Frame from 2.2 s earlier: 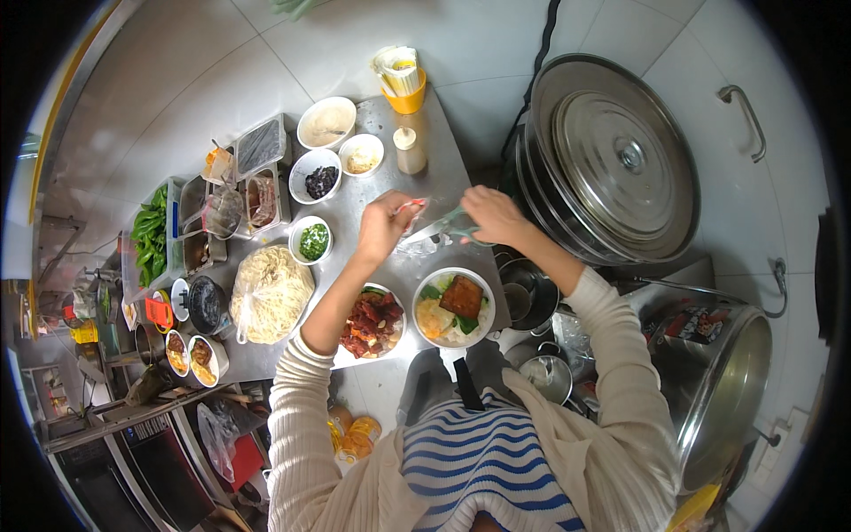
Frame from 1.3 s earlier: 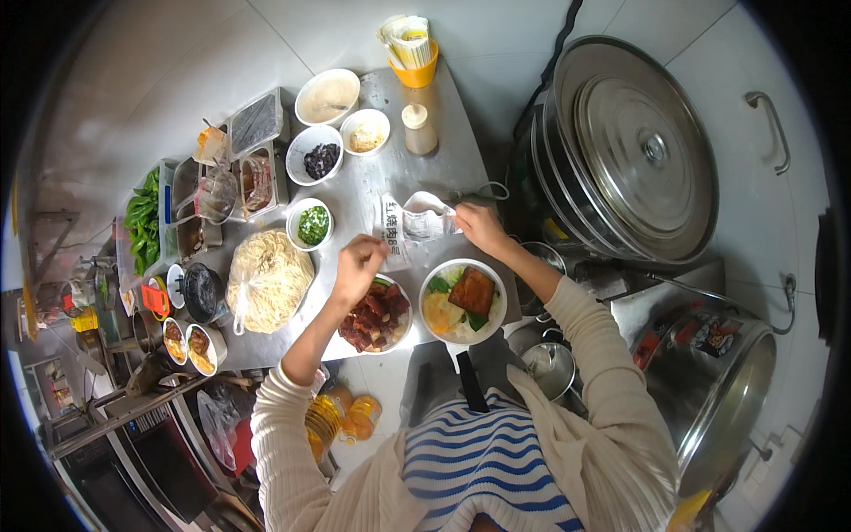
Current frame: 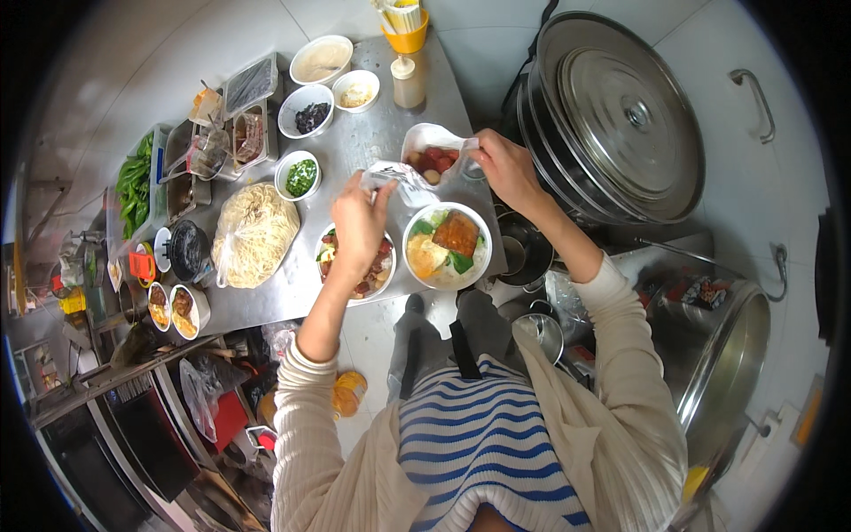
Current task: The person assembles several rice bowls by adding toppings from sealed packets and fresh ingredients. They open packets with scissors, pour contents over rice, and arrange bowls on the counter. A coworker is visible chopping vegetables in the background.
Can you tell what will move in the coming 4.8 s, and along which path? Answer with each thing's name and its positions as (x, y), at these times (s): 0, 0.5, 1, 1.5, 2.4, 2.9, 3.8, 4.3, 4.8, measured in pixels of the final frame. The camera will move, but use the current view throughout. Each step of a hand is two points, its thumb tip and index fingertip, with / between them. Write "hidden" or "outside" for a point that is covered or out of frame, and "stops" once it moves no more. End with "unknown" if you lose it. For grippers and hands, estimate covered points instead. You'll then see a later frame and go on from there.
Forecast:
white braised pork packet: (423, 165) (475, 266) (475, 269) (467, 264) (474, 261) (475, 260) (470, 260) (480, 262) (464, 261)
left hand: (392, 188)/(380, 189) (460, 288)/(463, 286) (459, 291)/(464, 290) (454, 281)/(457, 285) (465, 284)/(468, 287) (472, 283)/(474, 288) (465, 283)/(474, 287) (473, 283)/(480, 289) (462, 282)/(467, 287)
right hand: (471, 152)/(477, 148) (507, 237)/(513, 235) (497, 236)/(502, 235) (484, 227)/(489, 227) (489, 225)/(494, 223) (483, 223)/(489, 221) (480, 220)/(489, 219) (489, 220)/(497, 218) (464, 223)/(470, 220)

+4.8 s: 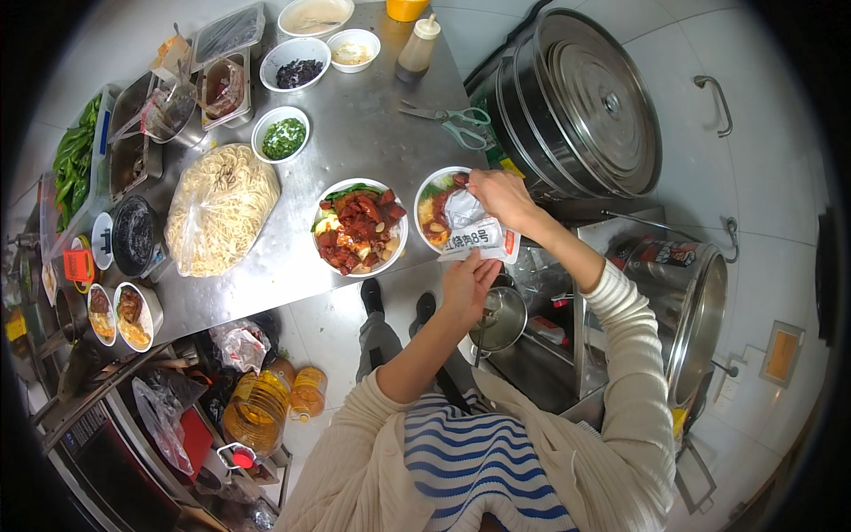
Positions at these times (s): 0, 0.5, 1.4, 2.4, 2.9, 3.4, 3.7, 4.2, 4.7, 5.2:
white braised pork packet: (476, 227) (491, 231) (489, 231) (496, 247) (493, 257) (493, 250) (497, 248) (493, 236) (493, 235) (471, 285)
left hand: (476, 249)/(479, 253) (487, 254)/(491, 259) (467, 244)/(467, 244) (482, 264)/(482, 266) (481, 270)/(480, 273) (483, 266)/(479, 269) (484, 264)/(481, 267) (461, 245)/(464, 248) (458, 243)/(459, 248) (439, 304)/(434, 297)
right hand: (475, 189)/(480, 187) (503, 192)/(504, 191) (499, 203)/(503, 204) (508, 213)/(512, 212) (507, 224)/(512, 223) (500, 215)/(497, 189) (505, 216)/(505, 192) (499, 212)/(497, 204) (505, 207)/(505, 201) (518, 267)/(529, 268)

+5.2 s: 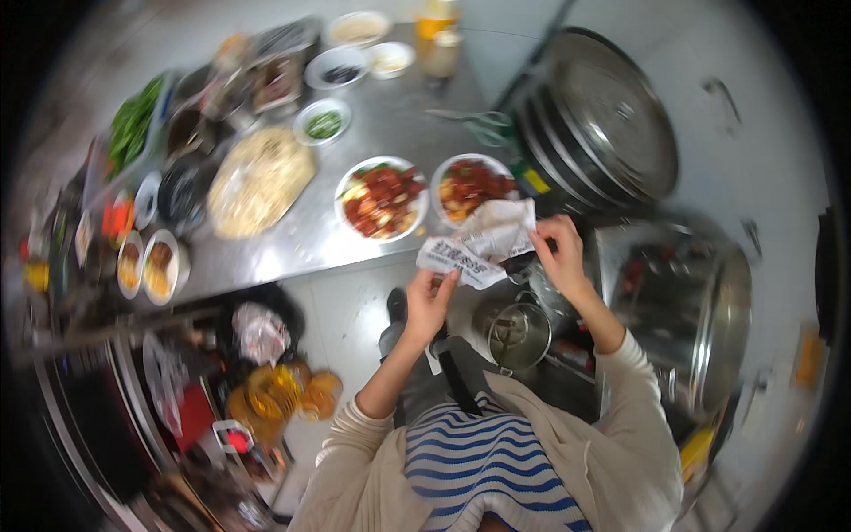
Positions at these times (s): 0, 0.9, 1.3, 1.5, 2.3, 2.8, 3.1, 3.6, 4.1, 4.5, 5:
white braised pork packet: (479, 242) (265, 343) (258, 339) stops
small pale garlic clove: (422, 231) (422, 231) (422, 231) (422, 231) (421, 232) (439, 239) hidden hidden hidden hidden hidden
left hand: (451, 274)/(448, 268) (269, 357)/(274, 361) (290, 329)/(293, 324) (330, 310)/(335, 306) (425, 240)/(411, 236) (439, 244)/(428, 243) (459, 244)/(443, 232) (406, 366)/(395, 357) (332, 454)/(328, 452) (238, 437)/(241, 435) (161, 375)/(164, 366)
right hand: (528, 235)/(537, 234) (351, 370)/(346, 366) (374, 362)/(380, 358) (456, 327)/(454, 322) (466, 320)/(461, 313) (485, 328)/(481, 320) (492, 331)/(488, 322) (467, 350)/(470, 343) (343, 457)/(343, 447) (198, 423)/(196, 420) (186, 287)/(190, 287)

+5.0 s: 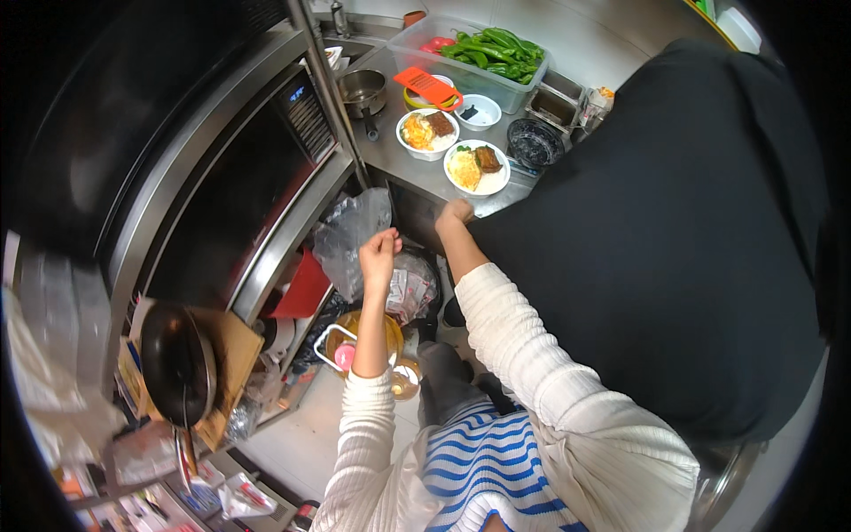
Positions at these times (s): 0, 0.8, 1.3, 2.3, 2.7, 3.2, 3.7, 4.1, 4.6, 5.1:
white rice bowl with toppings: (681, 311) (681, 311) (681, 311) (681, 311) (681, 311) (681, 311) (666, 312) (662, 305) (652, 293) (635, 270)
white rice bowl with egg, tofu and greens: (476, 168) (479, 172) (478, 169) (644, 252) (663, 254) (668, 243) stops
white rice bowl with egg and tofu: (427, 132) (429, 134) (428, 134) (544, 217) (598, 227) (615, 229) (621, 261) (617, 264) (598, 246) (603, 231)
left hand: (388, 233)/(395, 230) (420, 161)/(415, 151) (419, 163)/(421, 154) (505, 233)/(511, 222) (563, 239)/(566, 228) (586, 242)/(583, 229) (601, 295)/(590, 279) (600, 299)/(586, 282) (582, 282)/(567, 263) (586, 264)/(572, 248)
right hand: (464, 199)/(458, 202) (490, 208)/(485, 207) (484, 204)/(488, 198) (627, 282)/(630, 279) (644, 273)/(644, 273) (683, 352)/(683, 339) (667, 339)/(670, 315) (659, 337)/(664, 310) (638, 327)/(651, 302) (611, 307)/(629, 290)

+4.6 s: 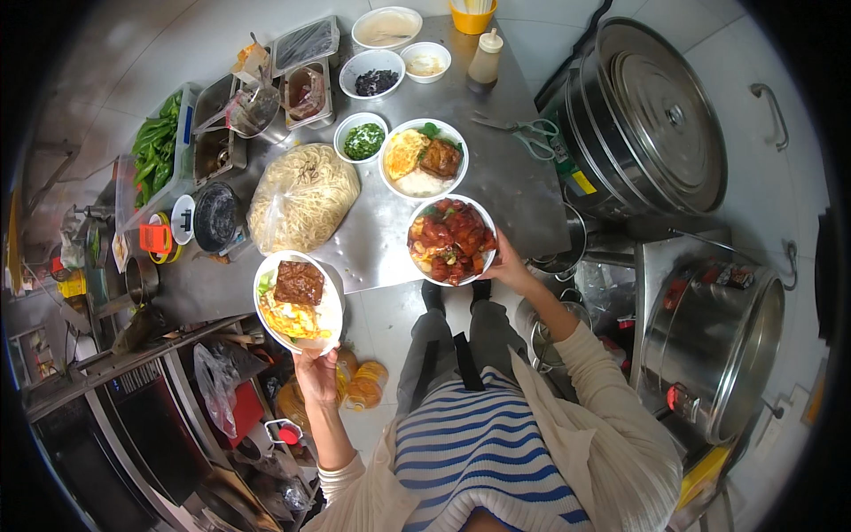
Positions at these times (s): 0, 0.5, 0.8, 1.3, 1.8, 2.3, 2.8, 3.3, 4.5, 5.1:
green-handled scissors: (520, 130) (520, 130) (520, 130) (520, 130) (520, 130) (520, 130) (520, 130) (520, 130) (554, 143) (537, 140)
white braised pork packet: hidden hidden hidden hidden (705, 396) (734, 391) (764, 268) (488, 142) (492, 146) (499, 144)
white rice bowl with toppings: (452, 241) (398, 242) (399, 250) stops
white rice bowl with egg and tofu: (298, 303) (283, 294) (343, 262) (458, 209) (428, 188) (419, 187) (475, 210) (496, 210) stops
left hand: (316, 347)/(303, 325) (297, 339)/(289, 316) (341, 314)/(337, 289) (463, 249)/(466, 230) (442, 223)/(448, 210) (431, 218)/(437, 209) (493, 254)/(491, 240) (467, 191)/(477, 167) (511, 134)/(506, 132) (513, 131)/(512, 128)
right hand: (480, 275)/(486, 222) (423, 282)/(442, 234) (439, 280)/(445, 246) (762, 344)/(762, 341) (708, 403)/(712, 393) (746, 399)/(745, 403) (788, 259)/(782, 264) (509, 128)/(504, 134) (574, 175)/(577, 134) (545, 158)/(553, 133)

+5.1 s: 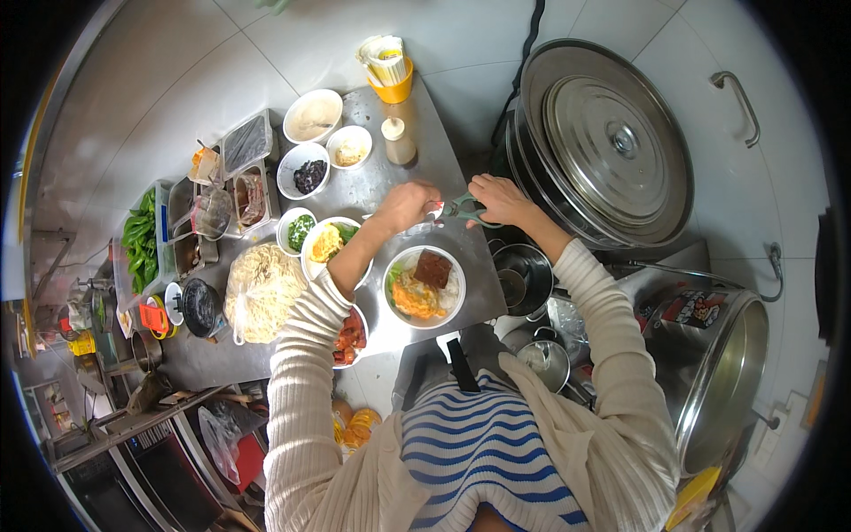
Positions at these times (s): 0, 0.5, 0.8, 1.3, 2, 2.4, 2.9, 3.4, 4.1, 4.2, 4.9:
white braised pork packet: (420, 222) (437, 212) (425, 210) (402, 201) (398, 211) (402, 213) (409, 211) (411, 202) (450, 302) (448, 302) (435, 289)
left hand: (433, 207)/(432, 203) (441, 201)/(442, 199) (426, 183)/(424, 182) (378, 180)/(377, 184) (386, 245)/(388, 240) (386, 242)/(376, 207) (402, 216)/(394, 210) (389, 223)/(378, 221) (443, 325)/(446, 323) (440, 322)/(444, 321) (417, 307)/(421, 307)
right hand: (473, 223)/(480, 195) (458, 212)/(454, 192) (460, 215)/(461, 192) (477, 225)/(487, 209) (428, 213)/(428, 204) (428, 207)/(430, 203) (437, 212)/(436, 206) (450, 195)/(453, 192) (476, 277)/(482, 275) (472, 275)/(478, 272) (458, 256)/(461, 255)

